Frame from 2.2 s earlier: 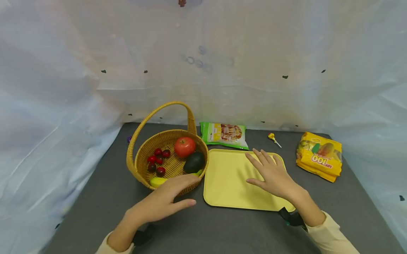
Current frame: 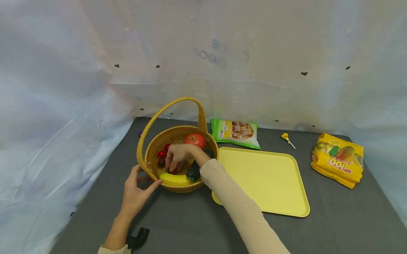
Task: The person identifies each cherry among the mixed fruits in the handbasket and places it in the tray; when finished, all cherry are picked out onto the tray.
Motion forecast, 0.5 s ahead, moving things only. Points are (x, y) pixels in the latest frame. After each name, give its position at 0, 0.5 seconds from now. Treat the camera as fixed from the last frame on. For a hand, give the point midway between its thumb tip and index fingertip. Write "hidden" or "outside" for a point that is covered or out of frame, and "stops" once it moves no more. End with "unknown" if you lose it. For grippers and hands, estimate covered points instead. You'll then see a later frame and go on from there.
dark red cherry: (173, 170) (182, 156)
right hand: (165, 170) (177, 157)

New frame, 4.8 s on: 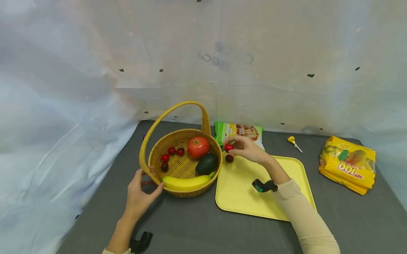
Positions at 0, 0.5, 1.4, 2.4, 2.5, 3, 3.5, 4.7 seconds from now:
red cherry: (229, 147) (246, 151) (243, 157) stops
red cherry: (165, 158) (165, 158) (165, 158) (165, 158) (165, 158) (165, 158) (163, 157) (199, 140)
right hand: (223, 147) (244, 150) (239, 159) (221, 140) (207, 142) (175, 150) (160, 157) (192, 141)

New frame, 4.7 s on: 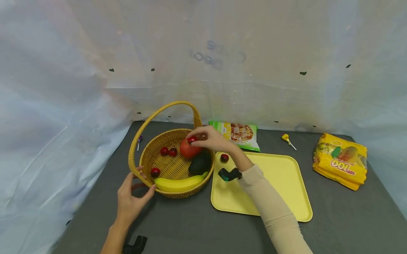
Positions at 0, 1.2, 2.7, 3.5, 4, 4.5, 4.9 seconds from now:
red cherry: (193, 140) (252, 158) stops
red cherry: (155, 172) (155, 172) (155, 172) (155, 171) (165, 161) (177, 151) (229, 151)
right hand: (186, 141) (247, 161) (218, 145) (149, 168) (153, 177) (172, 155) (224, 154)

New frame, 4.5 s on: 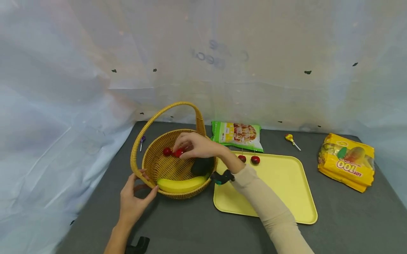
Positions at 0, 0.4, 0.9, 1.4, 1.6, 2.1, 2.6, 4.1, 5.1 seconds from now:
red cherry: (179, 152) (232, 152) (230, 171) (228, 176) (228, 176) (226, 176) stops
red cherry: (175, 152) (175, 152) (175, 152) (175, 152) (175, 152) (175, 152) (175, 152) (178, 176) (207, 154)
right hand: (174, 156) (227, 155) (224, 175) (221, 180) (222, 180) (222, 180) (209, 158) (172, 177) (201, 157)

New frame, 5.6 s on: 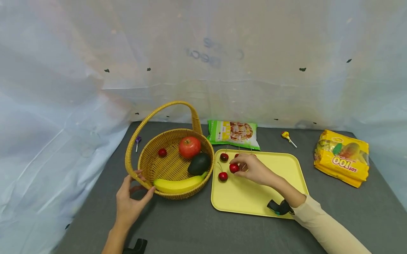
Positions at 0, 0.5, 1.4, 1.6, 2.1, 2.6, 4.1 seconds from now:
red cherry: (234, 168) (239, 175) stops
red cherry: (162, 152) (162, 152) (162, 152) (162, 152) (160, 153) (158, 154) (254, 174)
right hand: (230, 171) (235, 178) (223, 154) (197, 147) (154, 148) (153, 160) (250, 177)

